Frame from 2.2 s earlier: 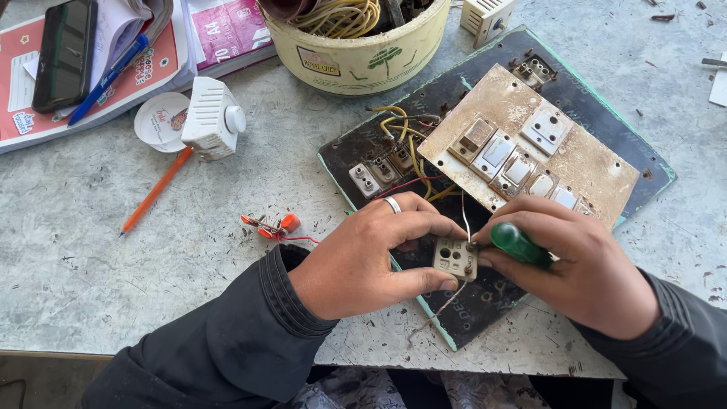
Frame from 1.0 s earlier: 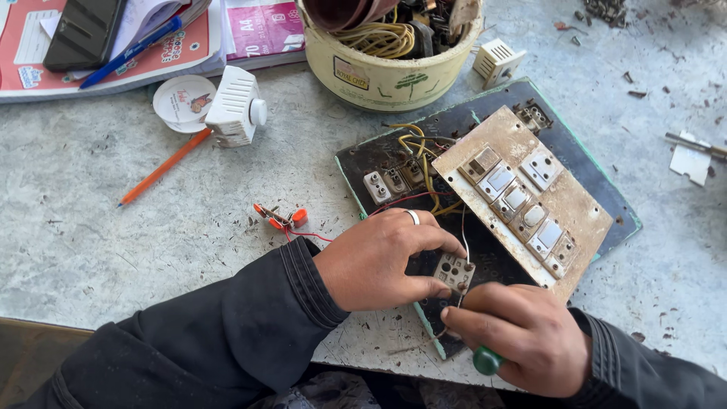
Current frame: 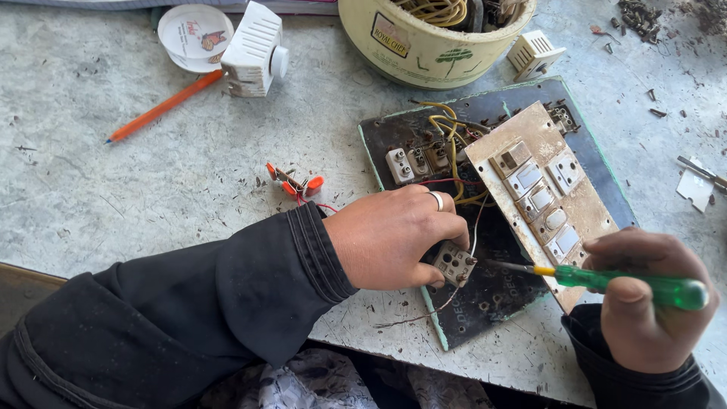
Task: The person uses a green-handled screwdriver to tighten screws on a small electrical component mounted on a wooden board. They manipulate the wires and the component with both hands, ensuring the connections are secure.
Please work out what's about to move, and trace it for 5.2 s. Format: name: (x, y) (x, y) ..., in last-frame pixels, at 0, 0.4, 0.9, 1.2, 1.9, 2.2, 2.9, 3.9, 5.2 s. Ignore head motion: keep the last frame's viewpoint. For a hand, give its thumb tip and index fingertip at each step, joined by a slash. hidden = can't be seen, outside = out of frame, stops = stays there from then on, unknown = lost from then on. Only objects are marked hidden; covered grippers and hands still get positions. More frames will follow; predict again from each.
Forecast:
green-handled screwdriver: (602, 281) (605, 291) (592, 288) (585, 298) (584, 256) (589, 252) (585, 247) (578, 247) (571, 256)
left hand: (435, 285)/(457, 249) (434, 289)/(452, 250) (432, 287)/(452, 251) (434, 286)/(475, 236) (432, 286)/(472, 242) (433, 283)/(477, 243) (433, 283)/(479, 243) (441, 290)/(476, 243) (441, 318)/(470, 242)
right hand: (624, 290)/(606, 258) (680, 326)/(627, 282) (599, 296)/(601, 273) (553, 306)/(563, 272) (579, 262)/(584, 241) (584, 258)/(593, 234) (575, 252)/(582, 231) (556, 241)/(558, 238) (535, 258)/(528, 248)

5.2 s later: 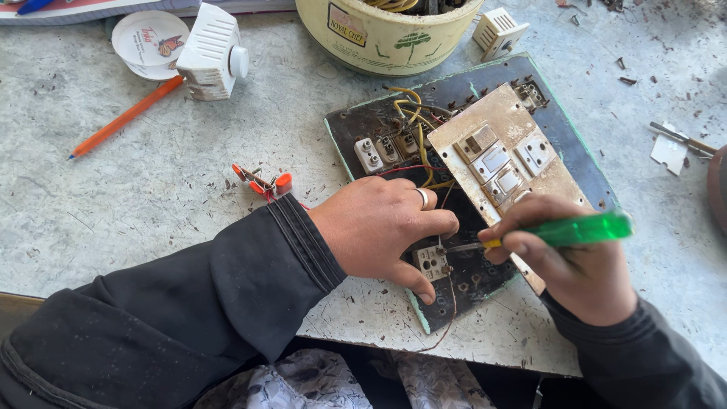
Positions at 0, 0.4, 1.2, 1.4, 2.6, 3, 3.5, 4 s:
green-handled screwdriver: (543, 235) (538, 220) (528, 251) (512, 224) (456, 225) (451, 218) (471, 209) (612, 165)
small grey socket with wire: (432, 262) (429, 265) (428, 263) (425, 263) (438, 245) (440, 247) (432, 245) (448, 248)
beige switch panel: (509, 182) (506, 189) (510, 176) (507, 171) (529, 158) (531, 156) (523, 162) (516, 167)
left hand: (423, 307)/(447, 229) (422, 307)/(440, 237) (421, 307)/(436, 236) (419, 306)/(431, 234) (428, 220)/(439, 207) (432, 217)/(433, 207) (435, 223)/(433, 204) (447, 270)/(453, 229)
right hand: (508, 240)/(502, 231) (503, 230)/(488, 220) (457, 260)/(462, 243) (454, 244)/(458, 241) (476, 247)/(467, 232) (474, 243)/(466, 231) (488, 240)/(470, 222) (608, 214)/(560, 219)

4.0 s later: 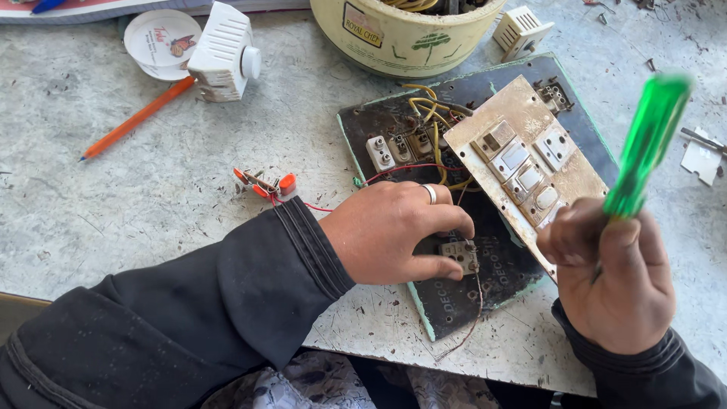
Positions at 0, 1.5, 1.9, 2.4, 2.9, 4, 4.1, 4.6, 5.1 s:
green-handled screwdriver: (634, 176) (580, 242) (571, 251) (565, 235) (568, 243) (557, 248) (562, 247) (558, 232) (548, 230)
left hand: (457, 279)/(465, 237) (450, 281)/(468, 244) (450, 280)/(467, 241) (448, 280)/(465, 240) (453, 281)/(469, 238) (472, 252)/(486, 236) (473, 250)/(485, 236) (471, 248)/(477, 234) (473, 249)/(473, 231)
right hand: (628, 226)/(577, 230) (506, 256)/(496, 236) (500, 259)/(490, 234) (501, 253)/(505, 206) (499, 255)/(506, 230) (481, 255)/(497, 236) (482, 257)/(511, 217) (581, 228)/(604, 194) (578, 229)/(572, 198)

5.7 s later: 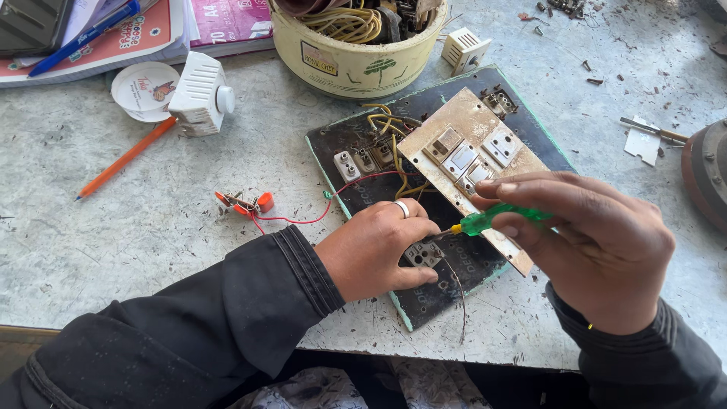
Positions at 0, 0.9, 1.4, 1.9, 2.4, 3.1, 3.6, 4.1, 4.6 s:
green-handled screwdriver: (488, 219) (486, 217) (489, 215) (493, 230) (478, 233) (490, 225) (498, 224) (521, 225) (531, 252)
left hand: (431, 282)/(435, 232) (424, 277)/(446, 231) (420, 275)/(441, 231) (421, 278)/(440, 241) (420, 277)/(442, 239) (420, 276)/(439, 237) (419, 277)/(438, 238) (419, 277)/(444, 231) (422, 278)/(446, 208)
right hand: (504, 221)/(505, 186) (508, 208)/(503, 160) (501, 213)/(531, 173) (505, 232)/(534, 199) (490, 238)/(490, 205) (512, 224)/(519, 175) (501, 224)/(536, 183) (557, 236)/(579, 192) (428, 252)/(450, 246)

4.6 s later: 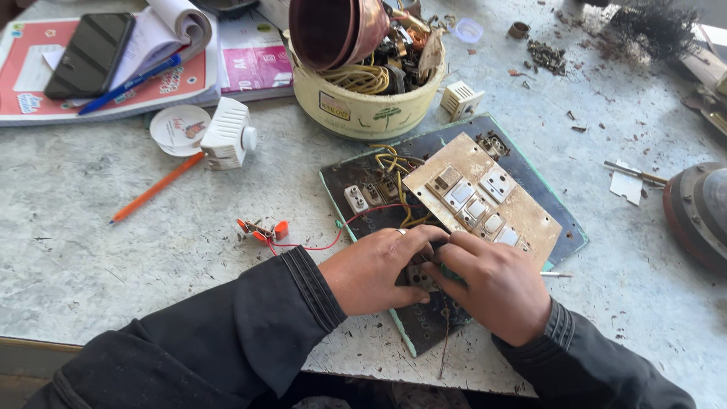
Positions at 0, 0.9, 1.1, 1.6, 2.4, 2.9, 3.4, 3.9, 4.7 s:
green-handled screwdriver: (523, 274) (522, 278) (523, 280) (521, 276) (518, 276) (513, 277) (472, 267) (533, 248) (505, 241)
right hand: (429, 274)/(449, 269) (439, 284)/(453, 271) (442, 286)/(450, 268) (446, 284)/(446, 266) (440, 284)/(442, 264) (442, 288)/(440, 267) (448, 270)/(447, 249) (567, 228)/(586, 214) (521, 220)/(565, 201)

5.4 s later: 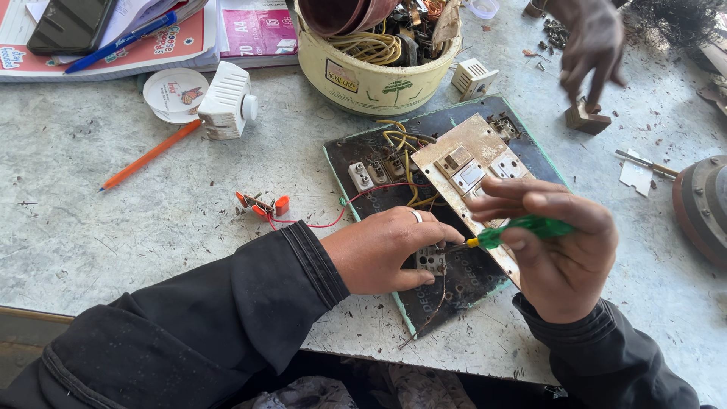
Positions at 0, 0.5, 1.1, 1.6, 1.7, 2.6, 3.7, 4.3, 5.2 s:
green-handled screwdriver: (505, 234) (511, 217) (503, 230) (502, 231) (502, 231) (502, 232) (506, 238) (503, 227) (499, 247)
small grey socket with wire: (431, 259) (433, 262) (431, 263) (435, 270) (436, 270) (444, 271) (446, 260) stops
left hand: (428, 286)/(461, 240) (430, 285)/(456, 243) (427, 287)/(456, 246) (458, 258)/(470, 242) (458, 257)/(472, 242) (463, 261)/(452, 245) (447, 287)/(449, 240) stops
right hand: (508, 239)/(541, 197) (496, 229)/(550, 166) (505, 240)/(531, 205) (501, 247)/(524, 197) (505, 240)/(526, 193) (520, 234)/(523, 192) (531, 240)/(523, 188) (523, 226)/(567, 188) (512, 258)/(523, 224)

